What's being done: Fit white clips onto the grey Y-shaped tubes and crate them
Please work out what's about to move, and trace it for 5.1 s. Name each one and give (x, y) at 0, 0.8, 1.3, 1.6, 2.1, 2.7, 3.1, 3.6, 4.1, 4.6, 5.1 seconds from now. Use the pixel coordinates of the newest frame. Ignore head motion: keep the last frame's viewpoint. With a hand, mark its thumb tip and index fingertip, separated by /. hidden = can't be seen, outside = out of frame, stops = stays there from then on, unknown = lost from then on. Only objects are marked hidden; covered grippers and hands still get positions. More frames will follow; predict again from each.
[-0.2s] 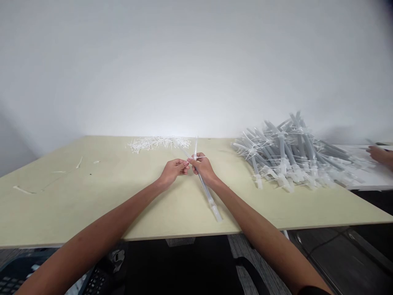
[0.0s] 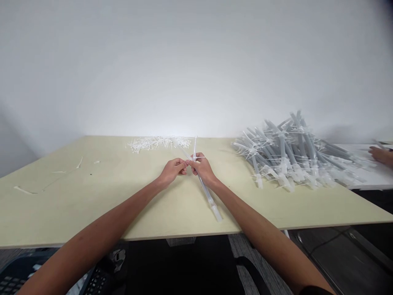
right hand: (188, 161)/(192, 158) (190, 158)/(192, 160) (192, 156)/(188, 160) (191, 156)/(187, 162) (193, 155)/(187, 159) (190, 157)/(189, 163) (191, 155)/(191, 165) (190, 155)/(189, 166) (192, 153)/(190, 164) (192, 155)/(189, 159) (192, 158)/(188, 156)

